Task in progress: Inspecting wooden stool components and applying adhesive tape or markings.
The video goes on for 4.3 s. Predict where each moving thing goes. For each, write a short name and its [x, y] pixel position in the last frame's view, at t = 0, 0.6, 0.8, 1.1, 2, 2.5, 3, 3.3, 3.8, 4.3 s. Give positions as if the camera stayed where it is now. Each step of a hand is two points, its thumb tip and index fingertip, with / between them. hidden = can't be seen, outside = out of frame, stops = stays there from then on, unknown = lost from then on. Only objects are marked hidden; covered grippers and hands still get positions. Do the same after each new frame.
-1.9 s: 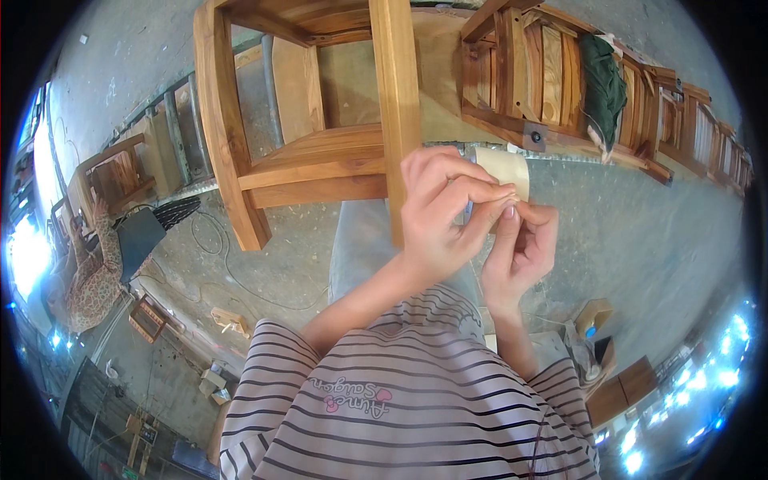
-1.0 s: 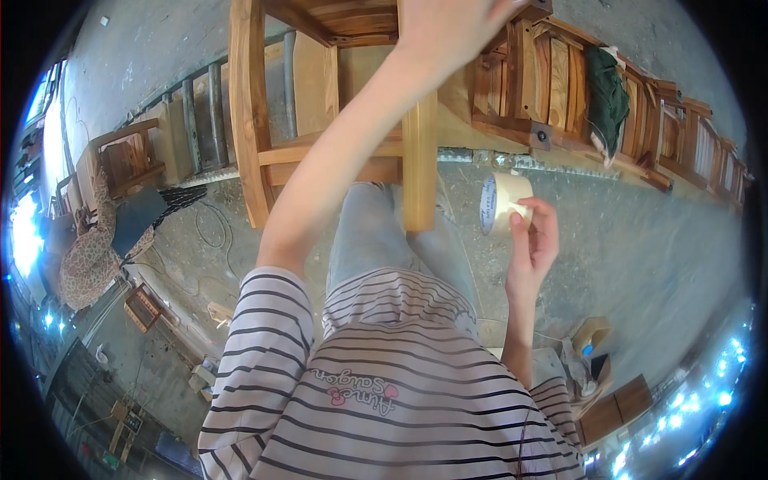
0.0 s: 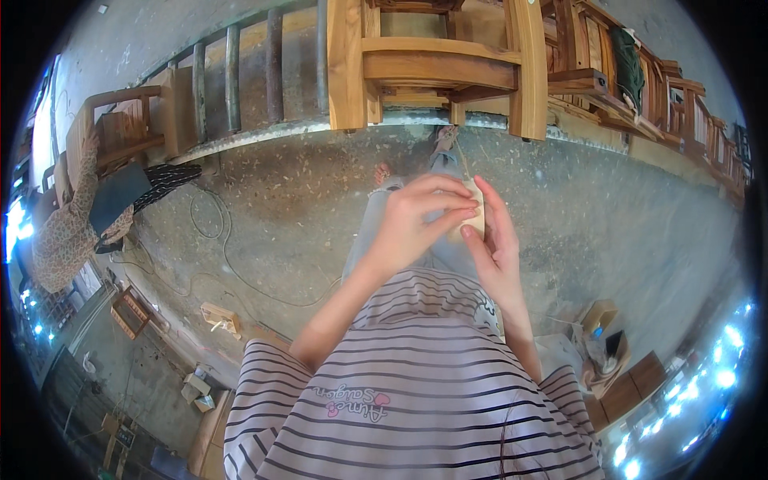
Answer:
roll of masking tape: [472, 211] [469, 180] [488, 149] [530, 165] [577, 82] [577, 76] [585, 71] [590, 73] [595, 81] outside
wooden stool with slatted shelf: [434, 42] [434, 42] [434, 42] [434, 42] [434, 42] [434, 42] [434, 42] [434, 42] [434, 42] [430, 2]
left hand: [466, 220]/[471, 199] [466, 188]/[465, 183] [483, 156]/[481, 151] [335, 68]/[332, 68] [369, 67]/[349, 56] [374, 67]/[367, 66] [376, 64]/[364, 61] [374, 64]/[358, 62] [364, 64]/[290, 58] [389, 78]/[333, 63]
right hand: [467, 228]/[476, 183] [473, 194]/[473, 198] [488, 175]/[491, 178] [534, 169]/[530, 166] [582, 85]/[578, 82] [584, 77]/[578, 71] [600, 66]/[591, 64] [601, 72]/[597, 69] [607, 78]/[600, 75] outside

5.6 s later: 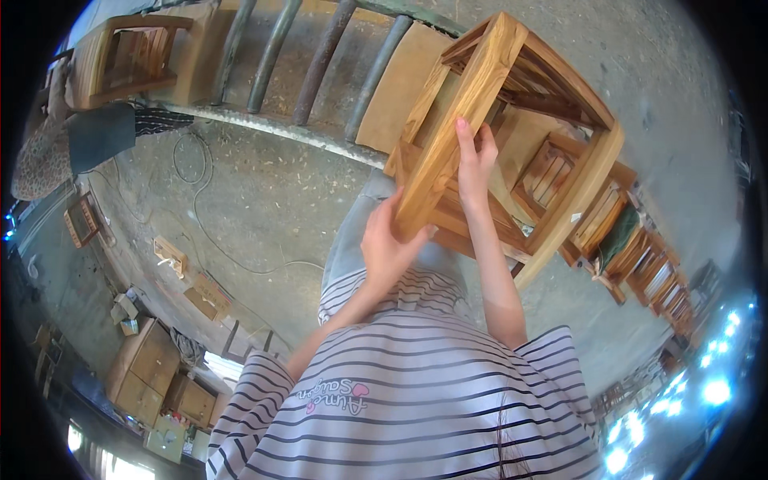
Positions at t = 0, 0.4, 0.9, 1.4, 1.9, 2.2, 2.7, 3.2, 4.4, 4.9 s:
roll of masking tape: hidden [433, 127] [444, 108] [507, 155] [511, 159] [502, 156] [513, 187] [510, 173] [505, 143] [536, 171]
wooden stool with slatted shelf: [498, 156] [496, 147] [491, 141] [511, 144] [511, 144] [511, 144] [511, 144] [511, 144] [460, 140] [476, 145]
small piece of masking tape: hidden hidden hidden hidden hidden hidden [435, 72] [477, 91] hidden hidden
left hand: [430, 230]/[400, 191] [437, 239]/[402, 190] [430, 227]/[398, 180] [495, 161]/[510, 138] [495, 183]/[502, 177] [486, 179]/[492, 171] [434, 87]/[425, 81] [508, 51]/outside [525, 202]/[510, 199] [383, 85]/[367, 79]
right hand: [461, 121]/[460, 120] [464, 117]/[459, 114] [469, 101]/[473, 100] [507, 175]/[541, 144] [506, 188]/[523, 155] [498, 182]/[500, 174] [515, 193]/[517, 191] [510, 177]/[511, 174] [575, 144]/[543, 136] [584, 182]/[554, 165]

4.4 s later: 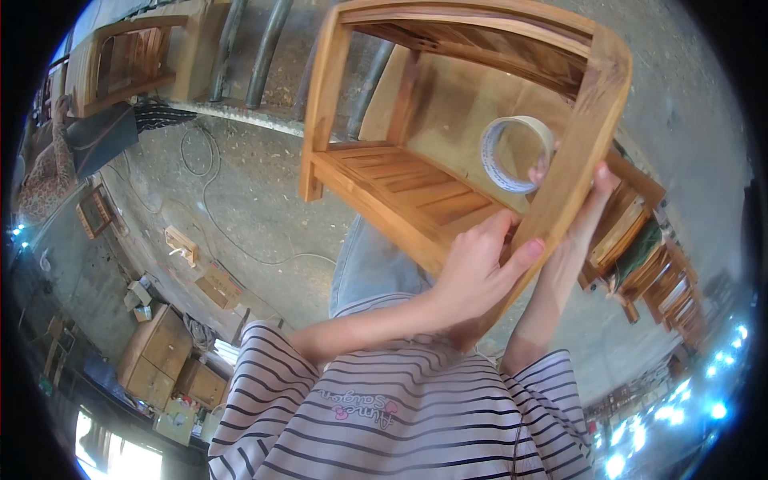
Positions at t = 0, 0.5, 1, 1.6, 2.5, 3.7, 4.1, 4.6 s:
roll of masking tape: [517, 154] [554, 180] [547, 176] [561, 180] [587, 188] [541, 206] [531, 210] [528, 213]
wooden stool with slatted shelf: [462, 150] [481, 151] [472, 141] stops
left hand: [534, 237]/[518, 226] [375, 82]/[359, 75] [346, 59]/[346, 76] [349, 72]/[336, 71] [516, 159]/[509, 150] [527, 213]/[536, 208] [517, 216]/[525, 199] [514, 229]/[521, 224]
right hand: [603, 162]/[564, 146] [607, 197]/[575, 173] [591, 190]/[564, 173] [580, 186]/[583, 184] [607, 206]/[611, 191] [529, 227]/[557, 197] [524, 228]/[545, 201] [520, 226]/[533, 205]

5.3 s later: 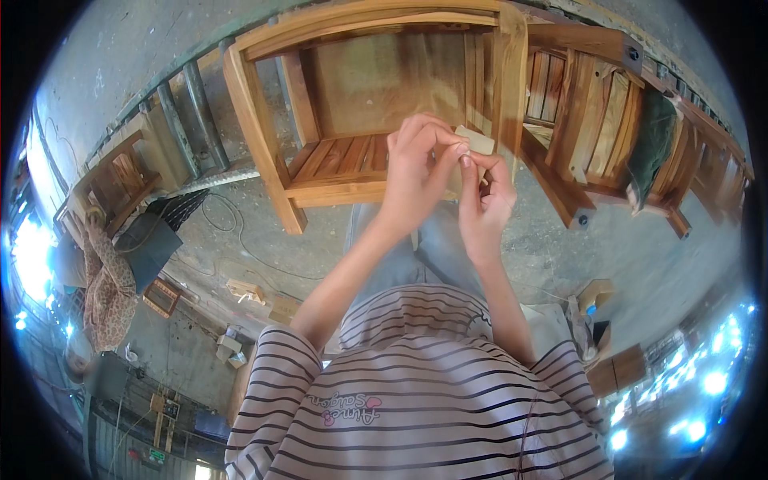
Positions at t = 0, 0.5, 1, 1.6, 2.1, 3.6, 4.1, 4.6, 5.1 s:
roll of masking tape: [474, 144] [502, 169] [503, 168] [504, 183] [438, 240] [303, 428] [337, 335] [336, 293] [357, 285]
small piece of masking tape: [466, 151] outside [477, 4] [481, 3] stops
left hand: [458, 149]/[456, 143] [449, 5]/outside [469, 5]/outside outside [431, 284]/[440, 201] [289, 431]/[279, 425] [326, 312]/[328, 300] [331, 298]/[328, 296] [341, 275]/[333, 274]
right hand: [461, 161]/[461, 161] [506, 161]/[504, 160] [503, 164]/[500, 167] [500, 200]/[517, 159] [442, 275]/[465, 209] [316, 438]/[297, 450] [340, 342]/[326, 319] [349, 295]/[341, 275] [356, 274]/[361, 272]

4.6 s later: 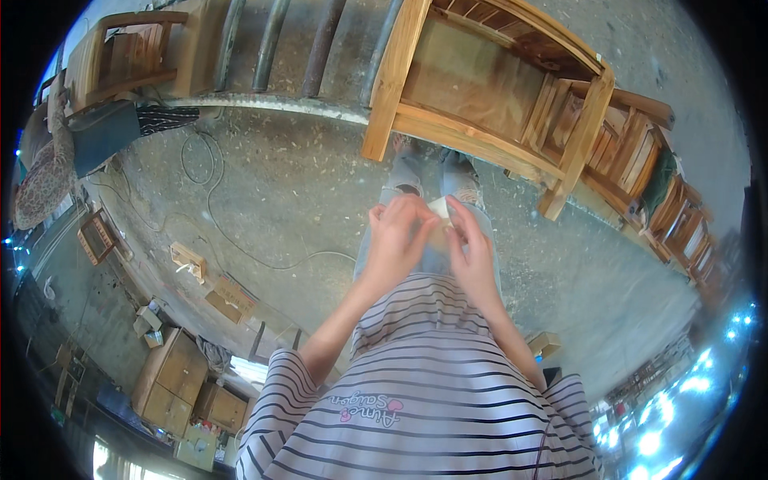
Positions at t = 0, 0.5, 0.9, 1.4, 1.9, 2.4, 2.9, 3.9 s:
roll of masking tape: [438, 221] [441, 228] [437, 224] [454, 216] [465, 242] [464, 242] [470, 241] [526, 258]
small piece of masking tape: hidden [441, 199] [439, 196] [439, 164] [380, 71] [375, 76] [371, 74] hidden
left hand: [432, 224]/[430, 221] [437, 207]/[427, 203] [436, 197]/[426, 194] [418, 159]/[409, 156] [378, 71]/[369, 73] [375, 77]/[361, 72] [381, 72]/[370, 72] [534, 264]/[539, 248]
right hand: [449, 228]/[452, 200] [449, 213]/[451, 214] [448, 210]/[449, 213] [464, 223]/[465, 225] [475, 242]/[476, 242] [476, 241]/[476, 241] [479, 244]/[480, 238] [528, 264]/[542, 240]

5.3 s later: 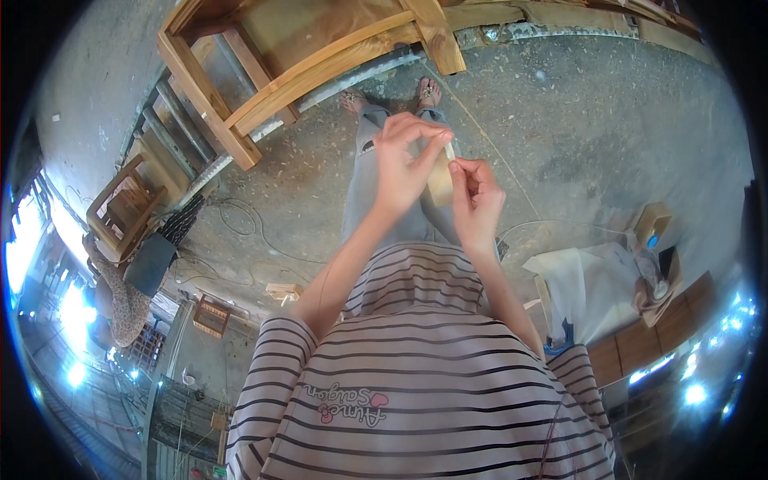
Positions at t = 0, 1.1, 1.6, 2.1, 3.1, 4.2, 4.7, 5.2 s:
roll of masking tape: [440, 180] [463, 182] [499, 151] [427, 66] [426, 76] [460, 67] [462, 42] outside
small piece of masking tape: [450, 150] [384, 33] [383, 36] [397, 34] [391, 26] [391, 26] hidden hidden
left hand: [443, 137]/[441, 133] [380, 23]/[367, 15] [382, 30]/[373, 21] [395, 37]/[394, 22] [400, 41]/[399, 41] [421, 33]/[418, 33] [416, 30]/[415, 35] [429, 23]/[420, 35]
right hand: [453, 167]/[453, 168] [477, 182]/[476, 179] [509, 157]/[510, 145] [434, 80]/[444, 54] [431, 61]/[433, 59] [471, 66]/[472, 66] [478, 42]/[476, 40] outside

